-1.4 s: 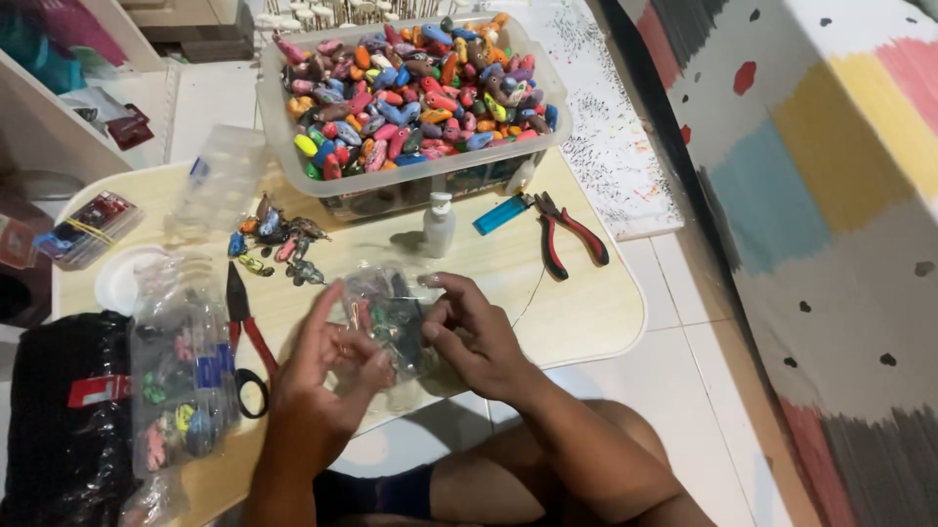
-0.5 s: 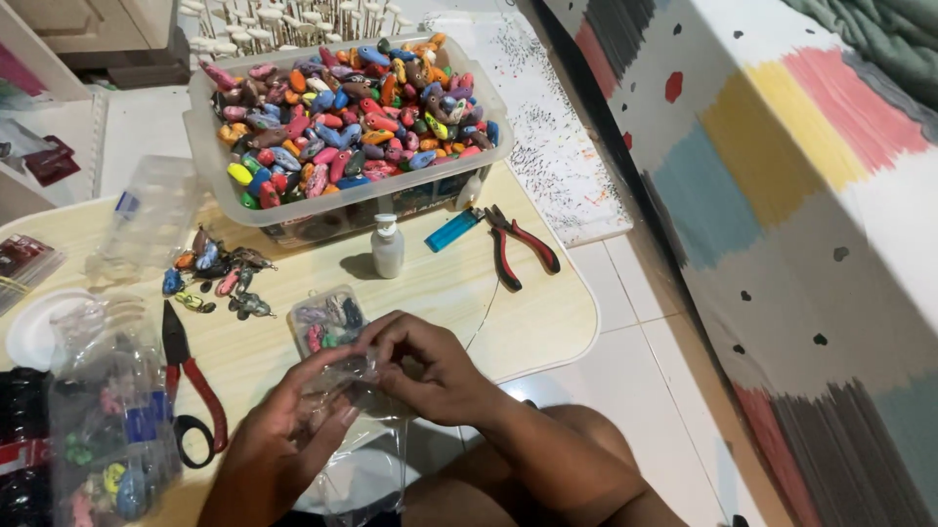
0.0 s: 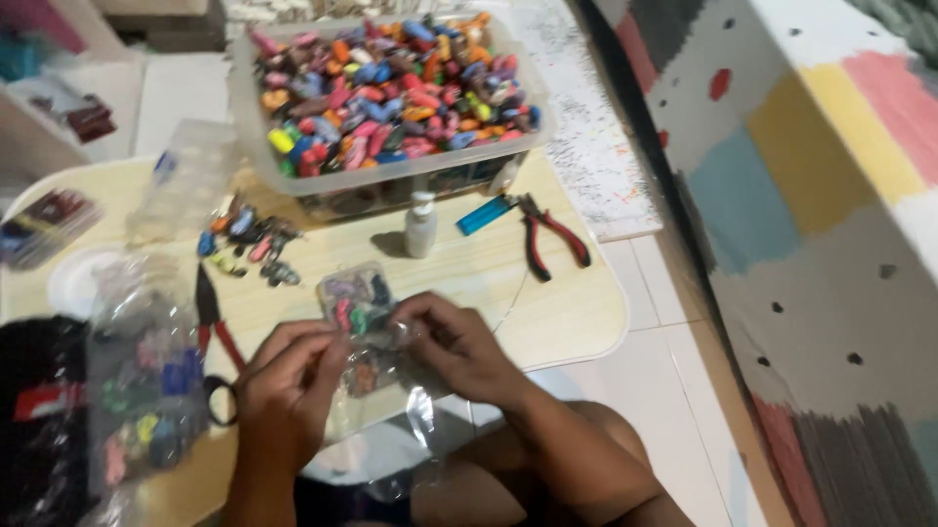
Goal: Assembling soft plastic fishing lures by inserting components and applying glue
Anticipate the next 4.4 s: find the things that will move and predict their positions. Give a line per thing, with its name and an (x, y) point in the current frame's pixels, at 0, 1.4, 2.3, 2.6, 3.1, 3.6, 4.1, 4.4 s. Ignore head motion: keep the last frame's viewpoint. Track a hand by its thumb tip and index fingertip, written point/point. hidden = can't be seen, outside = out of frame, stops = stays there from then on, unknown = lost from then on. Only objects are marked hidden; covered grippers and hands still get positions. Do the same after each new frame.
clear plastic bag: (381, 410) (390, 402) (414, 441) (395, 441) (387, 444) (395, 442) (371, 447) (374, 424)
clear compartment box of lures: (362, 322) (362, 322) (362, 322) (362, 322) (373, 314) (381, 332) (432, 272) (425, 278)
left hand: (342, 353)/(344, 350) (338, 335)/(328, 329) (375, 370)/(358, 378) (343, 361)/(336, 377) (341, 356)/(348, 372) (361, 372)/(345, 393) (356, 365)/(371, 373) (364, 350)/(362, 348)
right hand: (409, 338)/(395, 328) (411, 339)/(427, 318) (417, 330)/(410, 319) (394, 327)/(406, 277) (415, 309)/(405, 276) (404, 340)/(406, 311) (448, 301)/(469, 284) (431, 307)/(462, 280)

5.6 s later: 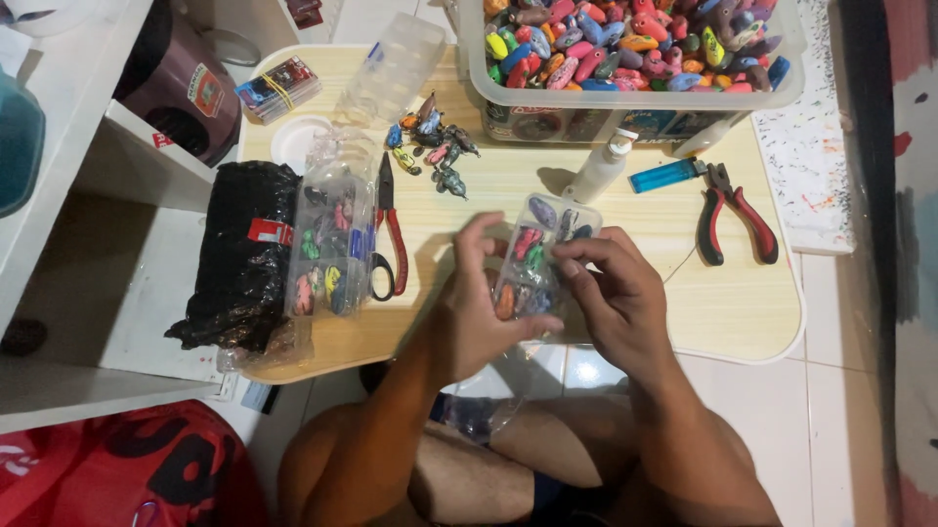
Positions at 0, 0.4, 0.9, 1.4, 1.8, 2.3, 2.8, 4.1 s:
clear plastic bag: (495, 373) (492, 374) (533, 307) (523, 263) (506, 263) (501, 240) (492, 247) hidden
clear compartment box of lures: (542, 261) (518, 297) (533, 319) (517, 293) (514, 291) (544, 254) (550, 246) hidden
bagged clear box of lures: (331, 246) (331, 246) (331, 246) (331, 246) (331, 246) (331, 246) (334, 224) (559, 254)
left hand: (563, 323)/(496, 213) (539, 300)/(479, 204) (535, 321)/(508, 231) (516, 278)/(474, 204) (490, 252)/(484, 234) (430, 236)/(428, 238) (385, 269)/(331, 219) (504, 279)/(419, 175)
right hand: (570, 262)/(557, 247) (563, 277)/(554, 224) (580, 255)/(585, 260) (550, 274)/(591, 189) (518, 301)/(531, 223) (558, 299)/(573, 215) (587, 298)/(570, 236) (607, 260)/(593, 221)

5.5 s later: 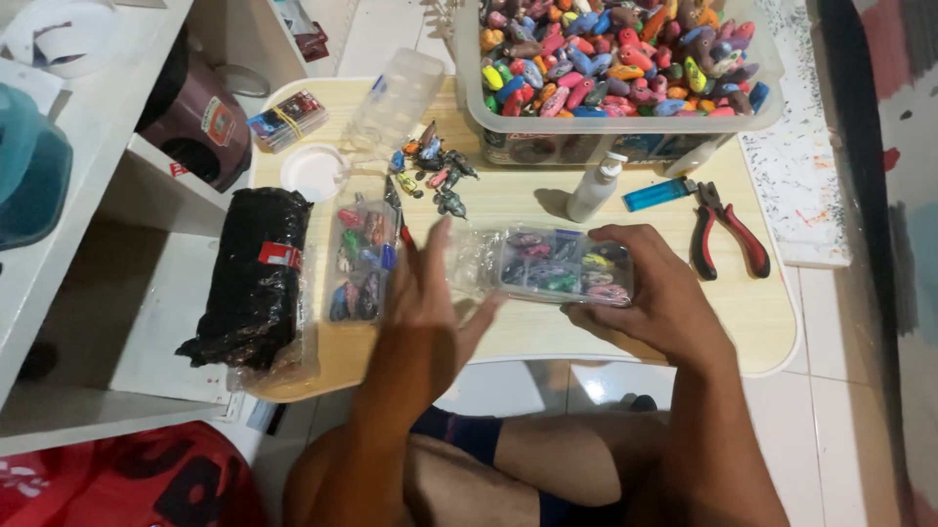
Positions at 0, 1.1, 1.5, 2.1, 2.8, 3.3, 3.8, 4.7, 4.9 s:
bagged clear box of lures: (564, 265) (598, 253) hidden hidden hidden hidden hidden hidden hidden
bagged clear box of lures: (362, 262) (532, 261) (577, 254) (563, 260) (625, 265) stops
pliers with curved red and black handles: (724, 227) (724, 227) (724, 227) (724, 227) (712, 218) (644, 243) (423, 239) (374, 241) (375, 229)
left hand: (499, 294)/(446, 216) (557, 316)/(485, 221) (535, 319)/(465, 210) (508, 309)/(507, 233) (516, 317)/(519, 247) (545, 330)/(489, 227) (407, 260)/(411, 225) (367, 257)/(368, 222) (371, 257)/(384, 216)
right hand: (583, 312)/(591, 233) (547, 339)/(566, 247) (625, 251)/(637, 218) (586, 317)/(585, 246) (691, 258)/(703, 255) (633, 309)/(635, 281) (550, 322)/(545, 306) (687, 252)/(666, 197) (664, 272)/(644, 196)

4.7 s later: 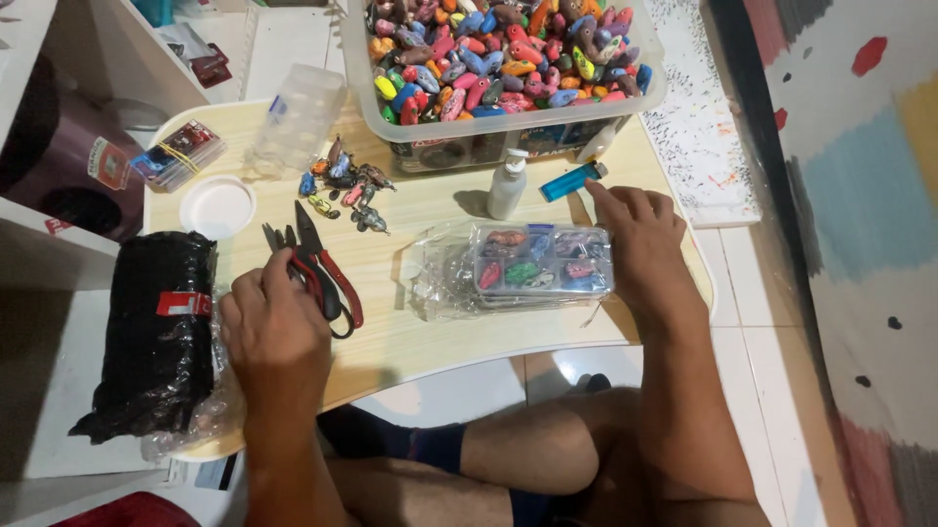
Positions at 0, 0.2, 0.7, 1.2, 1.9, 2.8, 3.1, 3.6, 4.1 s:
bagged clear box of lures: (541, 261) (541, 261) (541, 261) (541, 261) (534, 264) (533, 269) (557, 268) (692, 217) (661, 205)
blue lighter: (572, 181) (572, 181) (592, 219) (655, 203) (356, 282) (273, 292) stops
left hand: (294, 285)/(289, 250) (294, 286)/(301, 242) (361, 280)/(381, 250) (405, 295)/(406, 264) (366, 313)/(349, 276) (403, 285)/(402, 271) (399, 278)/(407, 266) (419, 287)/(422, 266) (441, 294)/(444, 278)
right hand: (614, 236)/(587, 185) (597, 258)/(567, 187) (612, 231)/(582, 207) (640, 207)/(685, 168) (544, 297)/(564, 243) (555, 314)/(529, 246) (555, 320)/(555, 247) (662, 276)/(729, 197) (629, 269)/(689, 184)

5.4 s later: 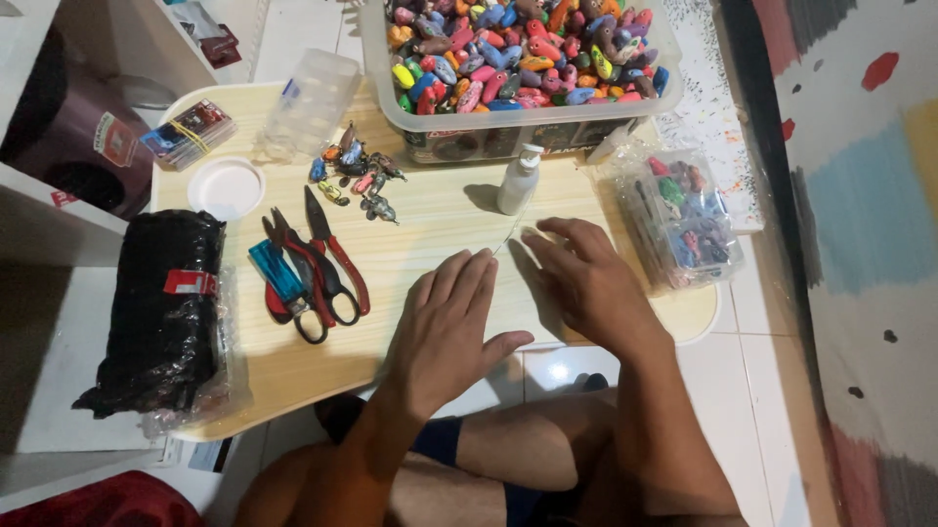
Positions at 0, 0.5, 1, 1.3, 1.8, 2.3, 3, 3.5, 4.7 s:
small white pump bottle: (519, 181) (519, 181) (519, 181) (509, 190) (478, 269) (495, 219) (504, 220) (494, 191) (494, 191)
dark grey soft lure: (380, 209) (380, 209) (380, 209) (380, 209) (380, 209) (380, 209) (380, 209) hidden (478, 292)
thin piece of string: (509, 234) (531, 226) (538, 223) (543, 221) (553, 215) stops
left hand: (531, 336)/(490, 262) (505, 313)/(474, 249) (426, 260)/(387, 207) (465, 265)/(436, 212) (495, 285)/(470, 243) (499, 238)/(479, 198) (500, 241)/(502, 193) (459, 216)/(442, 162) (488, 303)/(480, 281)
right hand: (541, 274)/(523, 242) (531, 264)/(544, 222) (526, 216)/(540, 146) (519, 177)/(564, 159) (525, 263)/(528, 229) (534, 250)/(535, 210) (557, 241)/(551, 201) (545, 248)/(548, 237) (487, 312)/(482, 280)

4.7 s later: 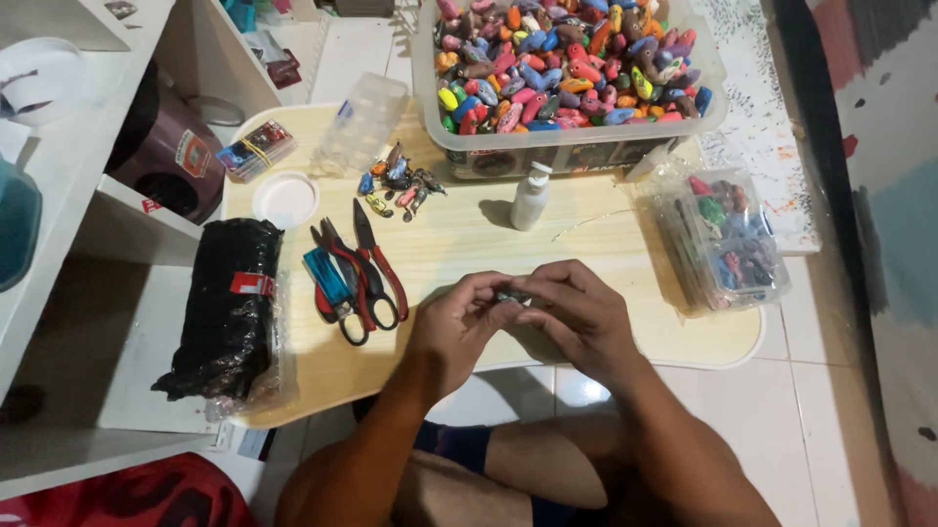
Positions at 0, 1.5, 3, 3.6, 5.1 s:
left hand: (521, 306)/(513, 285) (516, 307)/(508, 268) (495, 294)/(500, 303) (516, 304)/(494, 274) (512, 308)/(521, 284)
right hand: (519, 315)/(515, 284) (527, 312)/(526, 296) (525, 308)/(524, 288) (528, 311)/(531, 291) (530, 313)/(541, 295)

